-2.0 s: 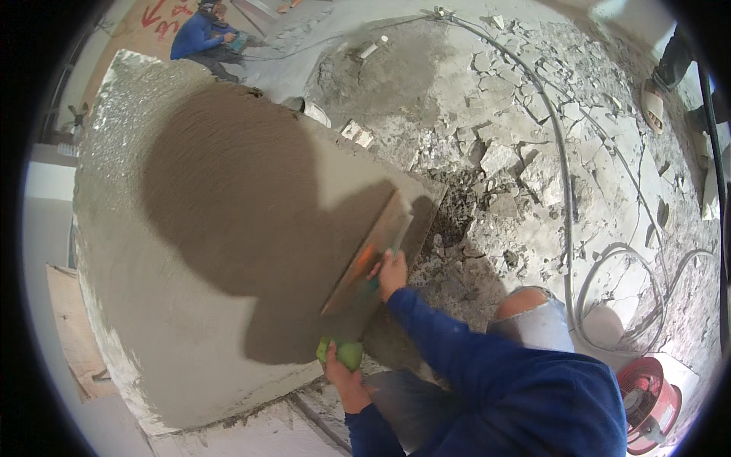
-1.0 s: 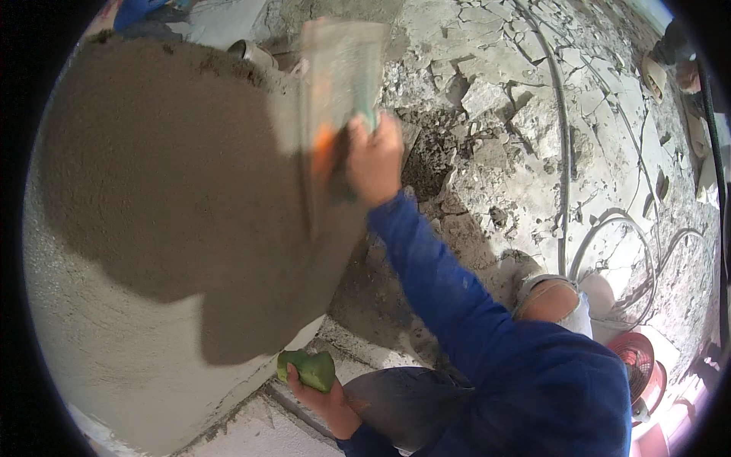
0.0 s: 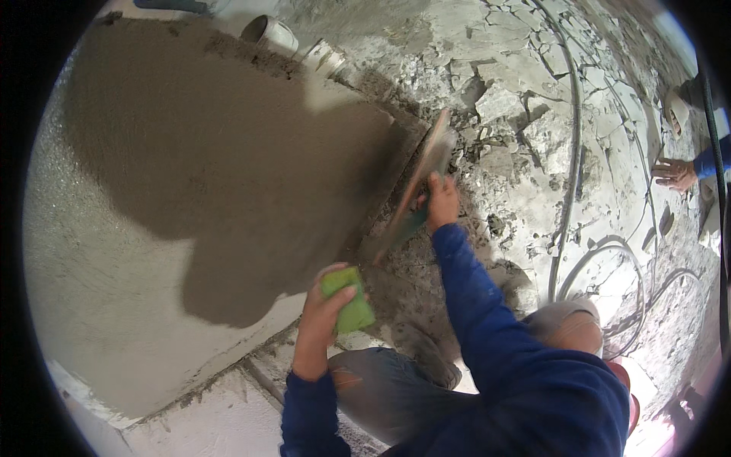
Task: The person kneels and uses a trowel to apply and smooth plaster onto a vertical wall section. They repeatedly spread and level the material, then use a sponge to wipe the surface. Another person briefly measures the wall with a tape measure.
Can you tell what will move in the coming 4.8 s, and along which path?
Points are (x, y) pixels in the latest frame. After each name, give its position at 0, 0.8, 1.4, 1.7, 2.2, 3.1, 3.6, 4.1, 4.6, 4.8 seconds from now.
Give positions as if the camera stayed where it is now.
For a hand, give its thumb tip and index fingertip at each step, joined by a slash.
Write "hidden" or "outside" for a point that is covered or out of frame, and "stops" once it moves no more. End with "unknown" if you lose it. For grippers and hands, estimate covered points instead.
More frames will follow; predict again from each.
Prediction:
orange plastering trowel with teal handle: (416, 189) (489, 162) (457, 172) (370, 178) (376, 186) (334, 253) (374, 189) (295, 139) (308, 237) (372, 129)
green sponge: (347, 299) (383, 201) (384, 209) (324, 302) (310, 344) (314, 347) (312, 354) (315, 335) (319, 331) (304, 354)
left hand: (351, 289)/(348, 269) (388, 193)/(378, 186) (388, 212)/(380, 189) (331, 295)/(317, 266) (313, 340)/(291, 314) (322, 352)/(300, 316) (320, 357)/(298, 321) (316, 335)/(294, 300) (320, 334)/(296, 297) (304, 355)/(278, 319)
right hand: (433, 173)/(430, 181) (507, 150)/(500, 154) (472, 159)/(466, 165) (381, 174)/(380, 175) (389, 178)/(388, 180) (343, 250)/(346, 247) (384, 181)/(386, 181) (320, 171)/(334, 159) (314, 239)/(317, 240) (378, 141)/(384, 139)

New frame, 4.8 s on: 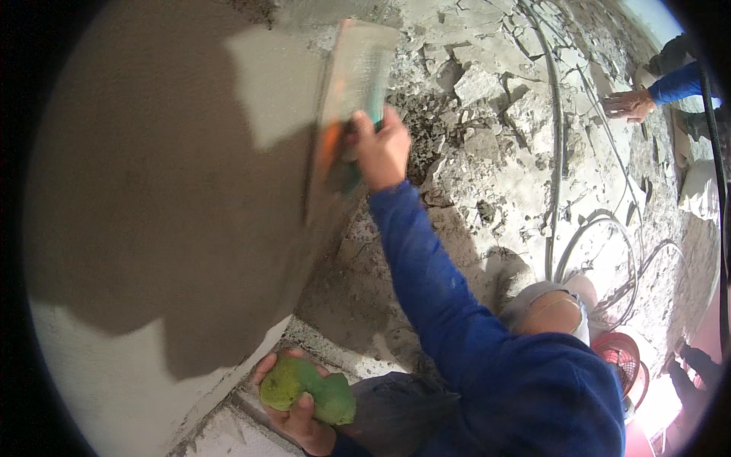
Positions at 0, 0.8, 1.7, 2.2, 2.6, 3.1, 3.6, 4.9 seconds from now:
orange plastering trowel with teal handle: (348, 114) (365, 136) (364, 130) (288, 276) (181, 166) (186, 117) (224, 86) hidden
green sponge: (306, 390) (308, 389) (317, 395) (323, 392) (329, 390) (280, 404) (266, 386) (262, 332)
left hand: (308, 391)/(265, 351) (312, 393)/(269, 352) (329, 398)/(284, 358) (337, 398)/(294, 355) (345, 397)/(295, 349) (268, 411)/(236, 377) (248, 391)/(231, 364) (246, 326)/(242, 314)
right hand: (357, 127)/(362, 125) (381, 113)/(381, 116) (383, 96)/(382, 103) (302, 263)/(303, 261) (231, 226)/(240, 169) (228, 195)/(243, 128) (236, 134)/(262, 86) unknown

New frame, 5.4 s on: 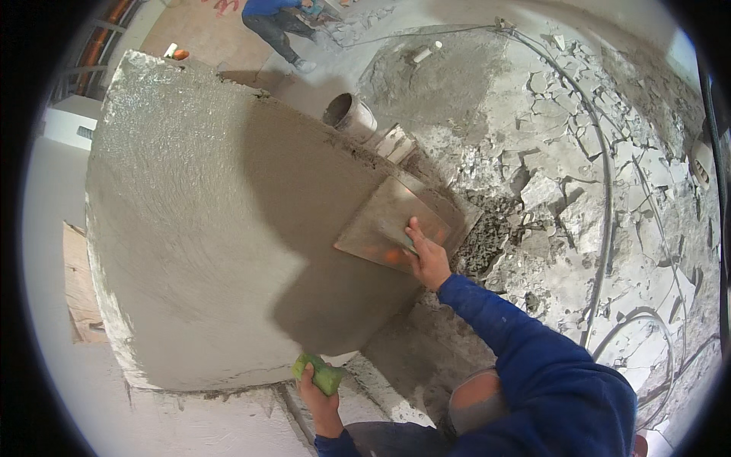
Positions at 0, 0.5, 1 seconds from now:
orange plastering trowel with teal handle: (394, 226) (286, 156) (262, 247)
green sponge: (318, 374) (310, 387) (319, 380)
left hand: (307, 367)/(306, 356) (299, 381)/(298, 369) (307, 373)/(307, 361)
right hand: (406, 251)/(409, 221) (296, 204)/(291, 160) (265, 283)/(242, 257)

